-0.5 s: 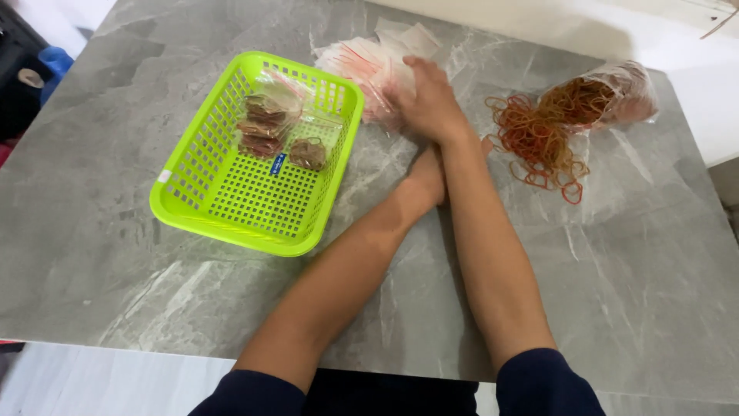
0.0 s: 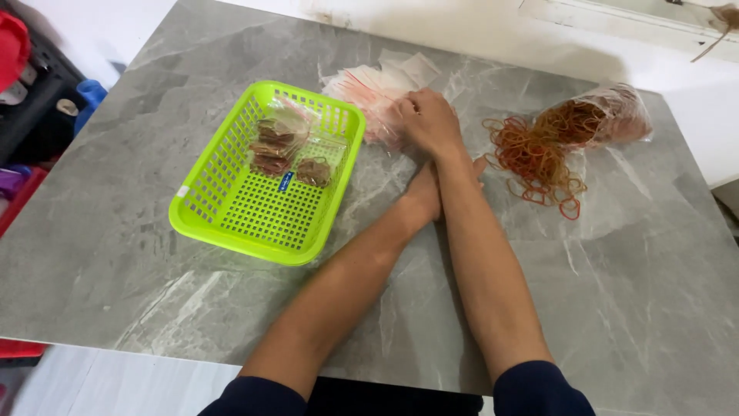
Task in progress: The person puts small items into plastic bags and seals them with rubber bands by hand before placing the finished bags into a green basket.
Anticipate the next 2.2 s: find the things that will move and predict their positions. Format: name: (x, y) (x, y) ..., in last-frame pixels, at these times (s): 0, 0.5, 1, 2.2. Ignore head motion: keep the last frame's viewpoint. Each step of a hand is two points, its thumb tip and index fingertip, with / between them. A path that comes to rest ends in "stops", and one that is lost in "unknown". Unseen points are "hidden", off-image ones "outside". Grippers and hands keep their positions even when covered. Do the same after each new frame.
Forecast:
small clear plastic bag: hidden hidden (444, 75) (452, 179)
left hand: (442, 188)/(440, 186) (458, 196)/(456, 198) (458, 192)/(454, 197) (444, 165)/(441, 151)
right hand: (402, 103)/(404, 110) (402, 97)/(399, 99) (456, 75)/(456, 85) (481, 171)/(476, 170)

